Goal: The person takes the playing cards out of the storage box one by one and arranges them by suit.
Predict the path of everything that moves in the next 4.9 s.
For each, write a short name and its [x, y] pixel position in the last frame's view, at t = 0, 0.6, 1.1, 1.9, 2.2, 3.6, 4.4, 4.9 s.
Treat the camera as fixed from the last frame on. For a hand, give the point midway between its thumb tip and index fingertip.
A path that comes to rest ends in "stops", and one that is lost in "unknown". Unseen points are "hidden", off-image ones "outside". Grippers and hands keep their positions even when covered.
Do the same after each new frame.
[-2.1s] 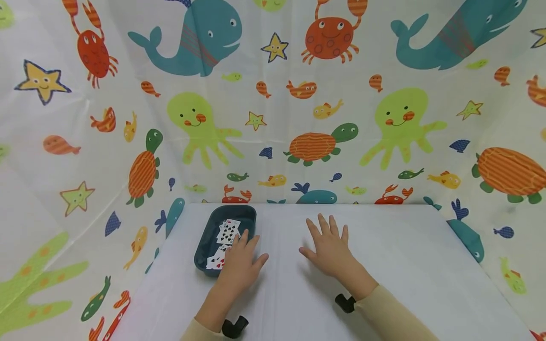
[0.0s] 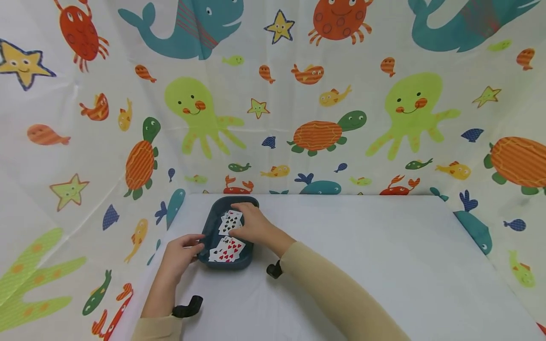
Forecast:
ten of spades card: [229, 224] [229, 224] [229, 224] [226, 224] [225, 223] [231, 216] [275, 217] [280, 230]
right hand: [224, 219] [219, 217] [218, 222] [221, 226] [220, 225] [223, 217] [268, 218] [272, 231]

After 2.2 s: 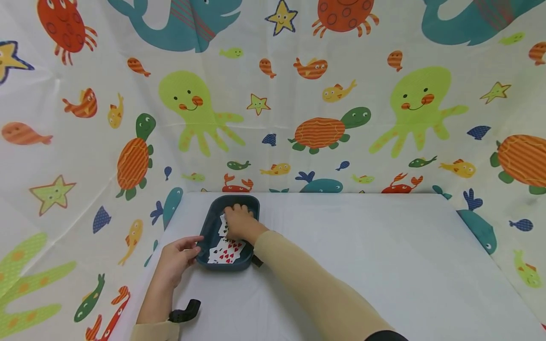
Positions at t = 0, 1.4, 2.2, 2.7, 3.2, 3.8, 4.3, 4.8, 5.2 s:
ten of spades card: [224, 224] [230, 218] [276, 218] [281, 231] stops
right hand: [219, 225] [221, 217] [268, 218] [272, 231] [271, 229] [261, 219] [238, 216] [223, 224] [218, 226]

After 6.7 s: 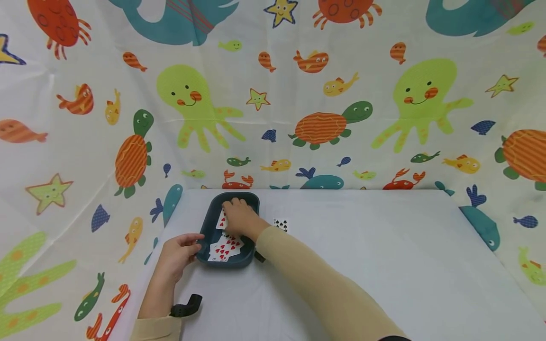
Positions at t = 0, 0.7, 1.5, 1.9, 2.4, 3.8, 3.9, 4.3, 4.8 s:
ten of hearts card: [224, 220] [228, 214] [269, 222] [290, 229] [299, 230] hidden hidden [305, 228] [305, 228]
right hand: [218, 219] [220, 214] [261, 221] [283, 229] [293, 230] [261, 215] [254, 215] [233, 216] [220, 218]

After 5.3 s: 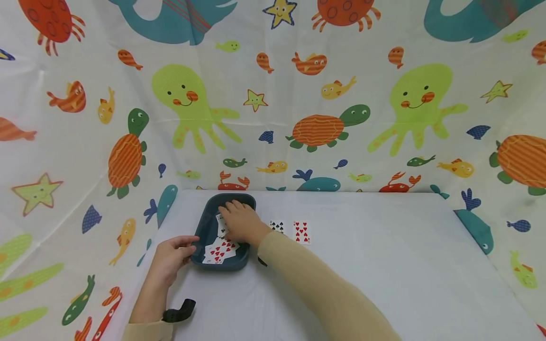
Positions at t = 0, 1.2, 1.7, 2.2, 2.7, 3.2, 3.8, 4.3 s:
five of clubs card: [224, 224] [225, 226] [224, 225] [224, 225] [223, 227] [225, 218] [254, 217] [299, 225]
right hand: [216, 223] [218, 227] [219, 228] [219, 228] [216, 225] [217, 218] [247, 215] [292, 225]

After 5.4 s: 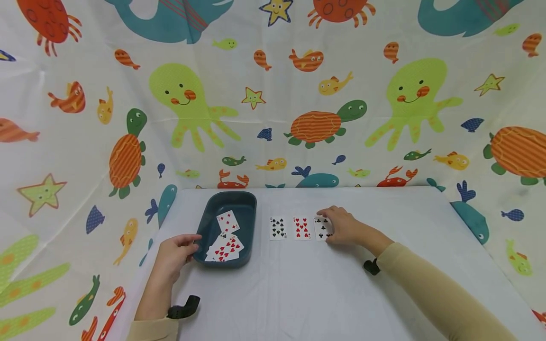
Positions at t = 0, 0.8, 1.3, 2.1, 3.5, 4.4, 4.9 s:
five of diamonds card: [228, 222] [228, 222] [228, 222] [228, 222] [226, 224] [224, 215] [240, 208]
right hand: [316, 228] [283, 219] [250, 214] [222, 222] [220, 221] [220, 214] [235, 209]

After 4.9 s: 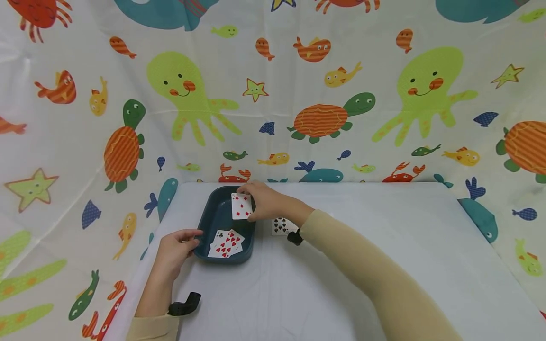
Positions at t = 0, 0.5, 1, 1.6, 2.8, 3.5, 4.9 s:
five of diamonds card: [241, 206] [269, 213] [305, 217] [343, 221] [350, 226] stops
right hand: [236, 206] [263, 213] [300, 218] [340, 221] [341, 223] [294, 214] [220, 235]

